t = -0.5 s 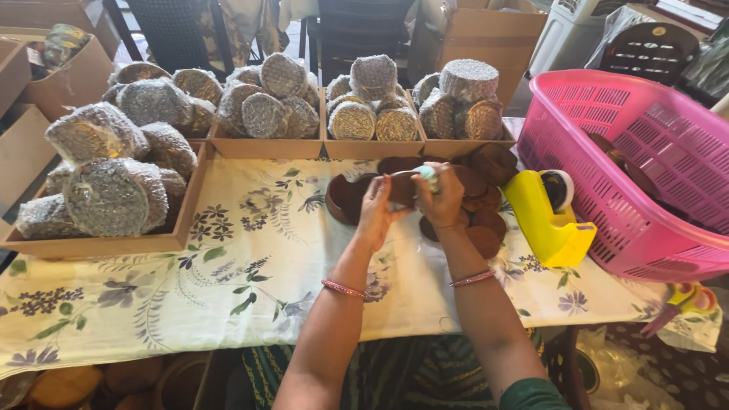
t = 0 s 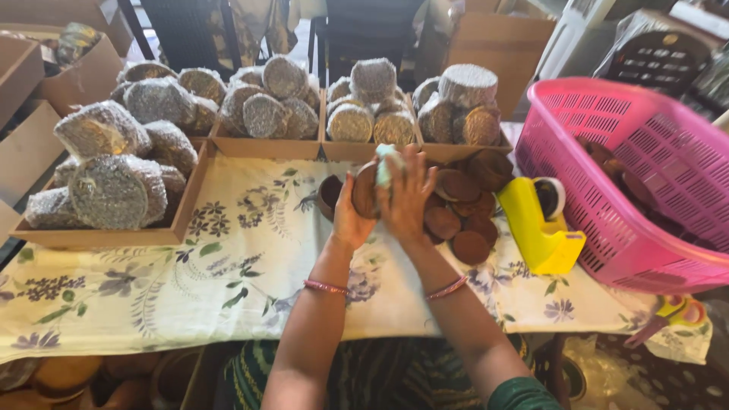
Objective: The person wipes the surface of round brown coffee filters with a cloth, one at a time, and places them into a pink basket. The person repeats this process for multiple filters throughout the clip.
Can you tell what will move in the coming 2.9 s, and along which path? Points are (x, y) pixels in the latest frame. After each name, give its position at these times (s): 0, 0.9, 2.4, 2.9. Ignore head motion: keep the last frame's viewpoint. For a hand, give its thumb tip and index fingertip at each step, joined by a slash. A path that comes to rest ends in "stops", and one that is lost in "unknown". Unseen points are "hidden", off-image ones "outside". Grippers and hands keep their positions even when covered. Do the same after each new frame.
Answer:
light green cloth: (387, 163) (404, 184) (358, 178) (393, 177)
left hand: (345, 173)/(374, 163) (360, 177)/(387, 168) (348, 172)/(379, 162) (342, 172)/(368, 164)
right hand: (380, 182)/(391, 154) (399, 187)/(405, 172) (356, 202)/(359, 168) (392, 184)/(397, 164)

